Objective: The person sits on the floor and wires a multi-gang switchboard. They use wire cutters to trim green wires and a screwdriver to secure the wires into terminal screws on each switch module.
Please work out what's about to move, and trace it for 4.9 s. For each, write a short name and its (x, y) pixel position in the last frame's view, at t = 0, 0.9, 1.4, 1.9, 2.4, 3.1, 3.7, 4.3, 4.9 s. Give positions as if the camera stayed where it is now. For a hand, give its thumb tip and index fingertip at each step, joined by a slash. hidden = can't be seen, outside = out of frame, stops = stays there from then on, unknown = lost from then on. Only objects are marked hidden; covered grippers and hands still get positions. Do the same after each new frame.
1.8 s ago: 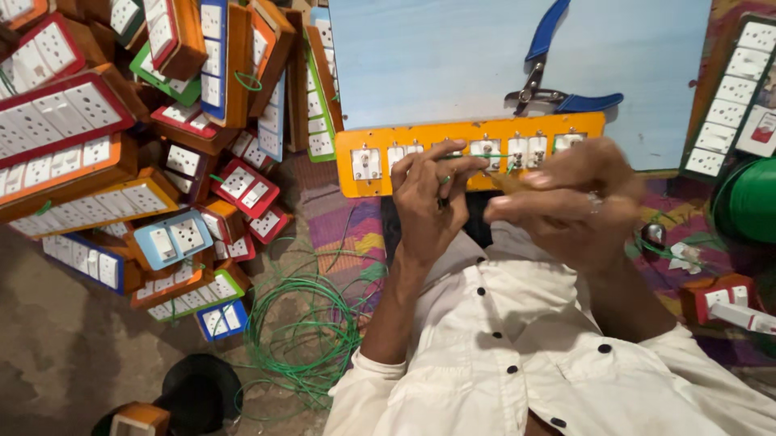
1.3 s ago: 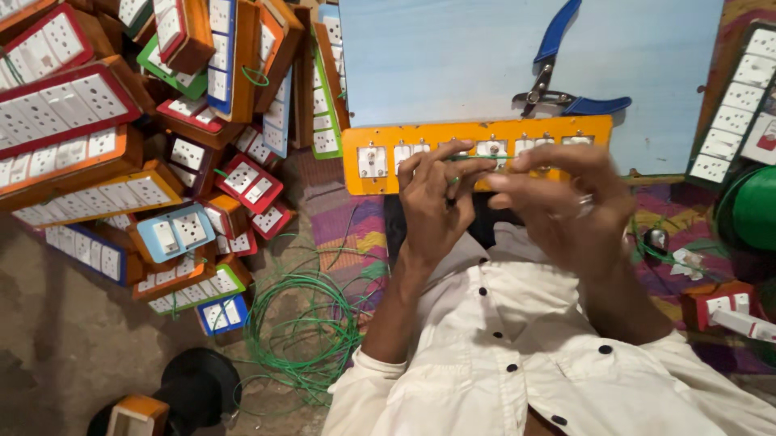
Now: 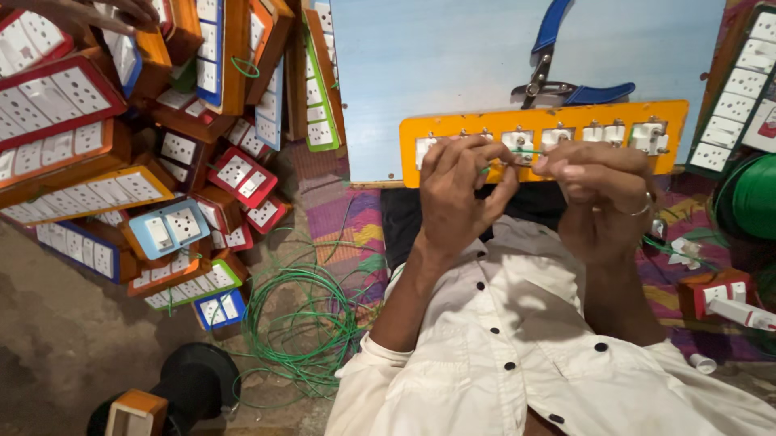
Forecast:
yellow-handled screwdriver: (541, 170) (531, 174) (525, 176) (519, 173) (513, 171) (537, 173) (528, 178) (544, 196) (493, 89)
green wire: (524, 151) (519, 151) (516, 152) (507, 153) (510, 153) (519, 150) (525, 152) stops
left hand: (511, 167)/(498, 153) (495, 207)/(474, 200) (478, 195)/(488, 167) (475, 191)/(484, 164) (475, 193)/(484, 162) (491, 182)/(499, 155) (498, 185)/(506, 152) (503, 178)/(497, 150) (507, 163)/(499, 151)
right hand: (570, 182)/(570, 169) (510, 214)/(511, 206) (541, 220)/(535, 193) (551, 193)/(539, 190) (556, 182)/(539, 196) (515, 191)/(528, 189) (517, 209)/(522, 194) (517, 177)/(567, 195) (507, 93)/(542, 48)

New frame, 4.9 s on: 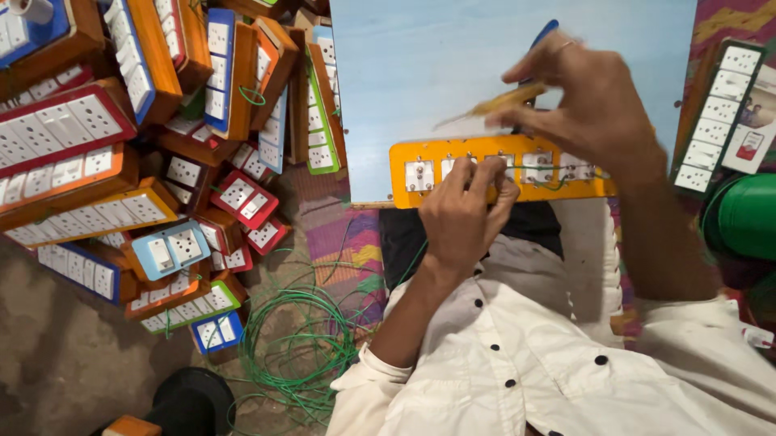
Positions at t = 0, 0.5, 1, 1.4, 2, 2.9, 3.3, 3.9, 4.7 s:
blue-handled wire cutters: (533, 85) (509, 176) (493, 233) (483, 229) (503, 239) (537, 206) (549, 172) (558, 149) (557, 164)
yellow-handled screwdriver: (495, 105) (468, 121) stops
green wire: (524, 168) (511, 170) (506, 172) (504, 169) (474, 173) (494, 168) (496, 162) stops
left hand: (508, 176)/(500, 164) (496, 205)/(477, 189) (471, 201)/(460, 192) (462, 196)/(451, 192) (470, 244)/(453, 239) (471, 187)/(482, 179) (478, 181)/(490, 171) (481, 174)/(491, 163) (501, 169)/(488, 159)

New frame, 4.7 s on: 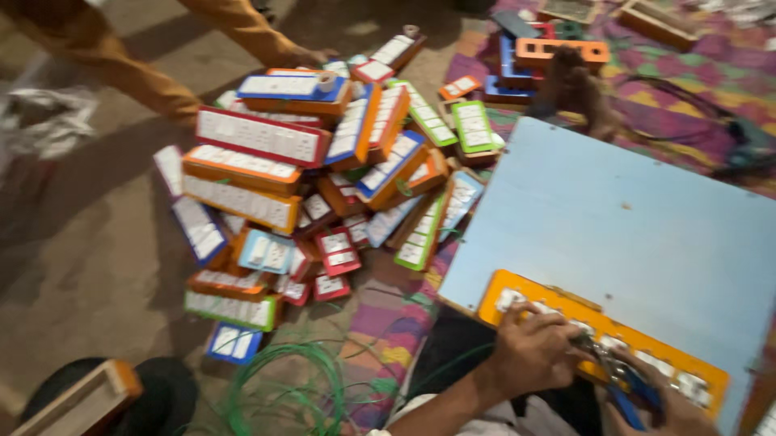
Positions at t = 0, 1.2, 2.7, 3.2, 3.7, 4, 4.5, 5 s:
blue-handled wire cutters: (621, 383) (628, 253) stops
yellow-handled screwdriver: (570, 297) (578, 295) (575, 367) (576, 367) (583, 337) (574, 336) (576, 340) (573, 346)
left hand: (583, 350)/(579, 335) (561, 331)/(547, 319) (541, 328)/(546, 327) (542, 330)/(542, 332) (558, 333)/(544, 319) (553, 332)/(545, 317) (554, 336)/(550, 325) (553, 337)/(549, 327)
right hand: (627, 375)/(644, 337) (600, 298)/(593, 289) (554, 343)/(570, 352) (565, 344)/(574, 337) (594, 352)/(619, 348) (577, 337)/(592, 334) (576, 356)/(578, 332) (572, 356)/(578, 334)

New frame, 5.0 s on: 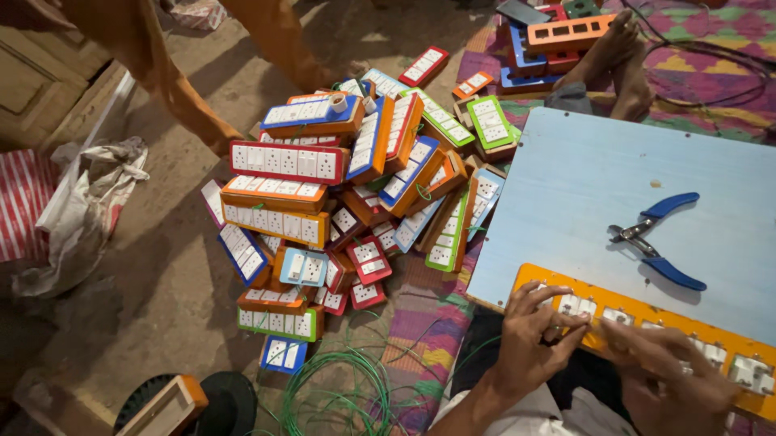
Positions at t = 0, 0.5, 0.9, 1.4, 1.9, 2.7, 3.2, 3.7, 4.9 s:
yellow-handled screwdriver: (606, 337) (601, 332) (610, 326) (608, 315) (607, 315) (603, 325) (586, 322) (585, 321) hidden
green wire: hidden (616, 325) hidden hidden hidden (614, 338) hidden hidden (668, 357)
left hand: (585, 328)/(579, 319) (581, 326)/(576, 315) (583, 322)/(571, 313) (575, 320)/(550, 321) (577, 322)/(552, 322) (577, 320)/(550, 323) (545, 336)/(556, 316) (553, 345)/(567, 316) (574, 339)/(557, 316)
right hand: (608, 346)/(611, 323) (611, 350)/(596, 327) (615, 332)/(624, 317) (605, 316)/(628, 299) (612, 322)/(621, 308) (583, 351)/(591, 338) (606, 334)/(591, 337) (604, 332)/(589, 334) (587, 354)/(589, 328)

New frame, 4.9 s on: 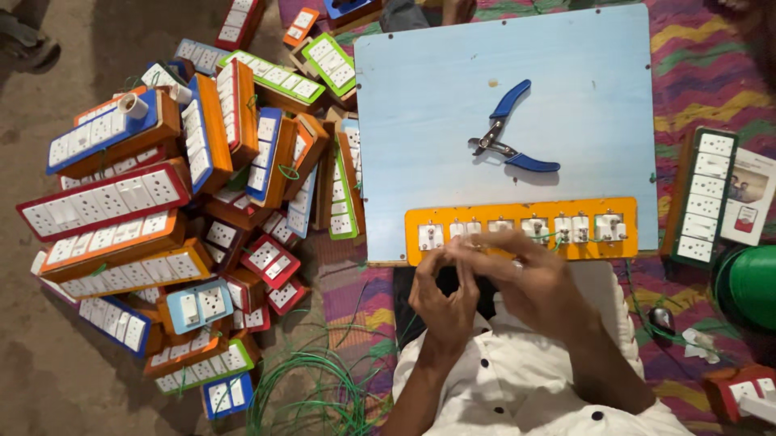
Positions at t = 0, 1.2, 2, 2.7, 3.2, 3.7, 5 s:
blue-handled wire cutters: (500, 138) (497, 137) (460, 288) (444, 292) (466, 292) (474, 292) (462, 139)
green wire: (540, 236) (489, 232) (492, 234) (471, 235) (479, 233) (473, 236) (473, 238)
left hand: (463, 258)/(441, 246) (461, 235)/(441, 231) (414, 259)/(403, 233) (414, 263)/(387, 255) (429, 279)/(411, 267) (419, 265)/(403, 278) (428, 254)/(407, 264)
right hand: (472, 274)/(462, 254) (481, 174)/(477, 140) (467, 303)/(454, 296) (431, 299)/(437, 289) (459, 300)/(464, 275) (458, 298)/(470, 267) (468, 206)/(463, 175)

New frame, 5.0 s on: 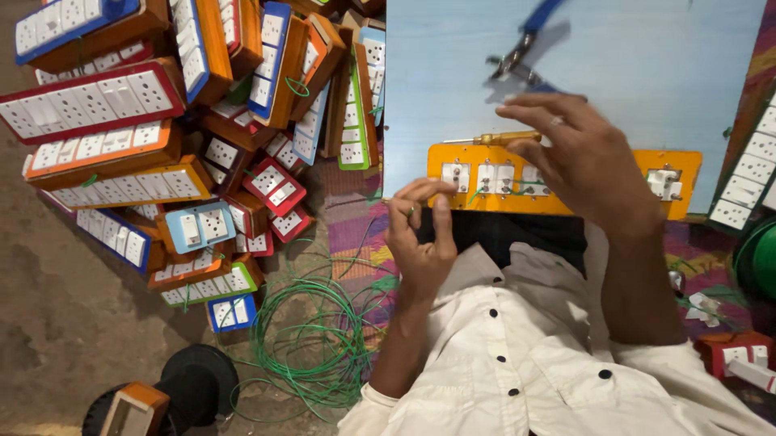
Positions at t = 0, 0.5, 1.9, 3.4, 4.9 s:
yellow-handled screwdriver: (497, 138) (580, 177) (487, 187) hidden (636, 201)
green wire: (509, 187) (511, 181) (566, 187) (538, 183) (460, 178)
left hand: (456, 199)/(431, 208) (449, 185)/(419, 196) (447, 197)/(423, 194) (450, 197)/(439, 181) (546, 219)/(529, 195)
right hand: (514, 147)/(515, 108) (600, 163)/(612, 137) (456, 200)/(472, 159) (451, 218)/(426, 205) (679, 207)/(694, 187)

